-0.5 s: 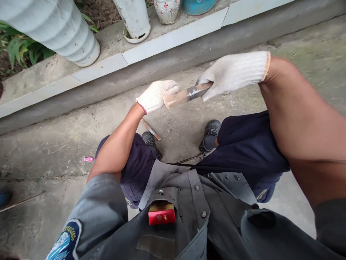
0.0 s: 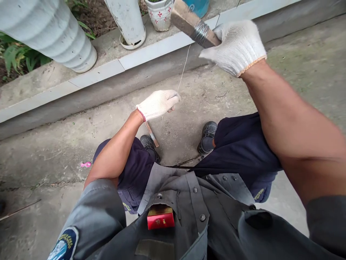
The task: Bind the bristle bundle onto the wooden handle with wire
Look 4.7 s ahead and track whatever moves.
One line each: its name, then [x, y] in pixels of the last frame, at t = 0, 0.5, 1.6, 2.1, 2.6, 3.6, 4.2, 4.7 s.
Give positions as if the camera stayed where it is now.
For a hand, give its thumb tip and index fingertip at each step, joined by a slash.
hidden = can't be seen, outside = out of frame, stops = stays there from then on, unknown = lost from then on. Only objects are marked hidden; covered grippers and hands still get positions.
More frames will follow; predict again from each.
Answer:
long wooden stick with wire coil: [208, 38] [203, 88] hidden hidden [191, 105] [192, 107] [208, 97] [204, 46]
thin metal wire: [184, 69] [175, 93] [180, 104] [187, 82] [173, 100] [175, 103] [182, 105] [186, 76]
left hand: [178, 99]/[179, 105] [167, 85]/[171, 90] [176, 97]/[174, 105] [183, 102]/[181, 110] [168, 92]/[169, 97] [169, 97]/[168, 102] [174, 101]/[174, 106] [178, 104]/[177, 110]
right hand: [203, 56]/[212, 55] [199, 96]/[201, 94] unknown

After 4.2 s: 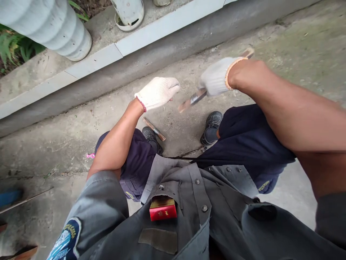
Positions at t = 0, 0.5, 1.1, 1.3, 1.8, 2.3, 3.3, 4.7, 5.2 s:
long wooden stick with wire coil: [214, 83] [211, 18] [192, 110] [193, 77] [201, 51] [211, 22] [209, 40] hidden hidden
thin metal wire: [185, 93] [189, 59] [180, 96] [175, 84] [185, 94] [190, 59] [184, 67] [184, 94] [189, 80]
left hand: [175, 88]/[176, 95] [180, 92]/[179, 99] [169, 78]/[170, 87] unknown
right hand: [211, 93]/[213, 91] [210, 42]/[225, 39] [199, 109]/[201, 106] [193, 92]/[200, 83] unknown

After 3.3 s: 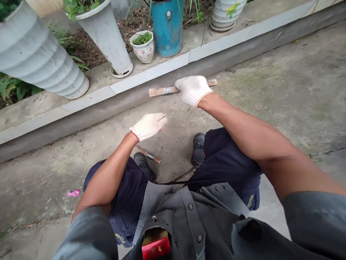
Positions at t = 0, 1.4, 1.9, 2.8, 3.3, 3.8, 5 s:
long wooden stick with wire coil: [181, 88] hidden hidden [192, 84] [191, 94] [191, 103] [183, 115]
thin metal wire: [166, 105] [168, 125] [170, 116] [174, 117] [163, 125] [171, 117] [166, 122]
left hand: [167, 120]/[163, 128] [160, 119]/[161, 124] [171, 129]/[169, 136] [173, 131]/[171, 138] [159, 120]/[158, 125] [168, 125]/[166, 131] [160, 118]/[160, 125]

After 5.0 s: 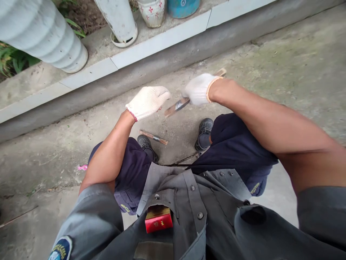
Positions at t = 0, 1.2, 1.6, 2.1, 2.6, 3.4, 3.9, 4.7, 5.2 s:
long wooden stick with wire coil: [194, 94] [188, 86] [176, 112] [182, 65] [173, 99] [173, 100] [181, 62] [174, 88] [189, 80]
thin metal wire: [173, 100] [173, 95] [168, 108] [169, 87] [161, 93] [164, 97] [169, 77] [164, 90] [173, 90]
left hand: [167, 94]/[167, 103] [176, 102]/[176, 108] [167, 104]/[162, 112] [172, 100]/[170, 107] [154, 87]/[152, 94] [161, 93]/[157, 99] [171, 93]/[165, 104] [163, 86]/[160, 103] [171, 96]/[166, 105]
right hand: [195, 100]/[194, 98] [186, 90]/[185, 90] [180, 117]/[181, 114] [185, 71]/[184, 70] [182, 106]/[182, 102] [182, 103]/[180, 102] [178, 76]/[180, 77] [177, 100]/[181, 97] [190, 85]/[188, 84]

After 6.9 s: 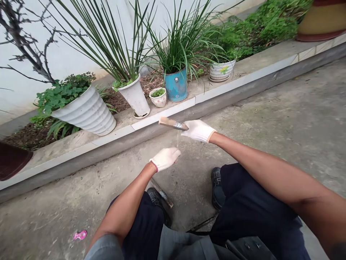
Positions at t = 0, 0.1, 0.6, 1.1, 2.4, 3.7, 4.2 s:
long wooden stick with wire coil: [184, 127] [186, 127] [181, 149] [190, 128] [180, 147] [183, 129] [184, 152]
thin metal wire: [178, 139] [181, 141] [175, 147] [177, 139] [173, 148] [178, 142] [176, 151]
left hand: [179, 152]/[178, 160] [183, 156]/[181, 164] [172, 145]/[171, 150] [175, 143]/[173, 150] [174, 147]/[172, 152] [179, 153]/[176, 161] [172, 147]/[169, 154]
right hand: [182, 134]/[186, 133] [186, 133]/[188, 131] [188, 153]/[188, 151] [191, 134]/[190, 132] [186, 153]/[187, 150] [183, 133]/[185, 132] [192, 154]/[189, 153]

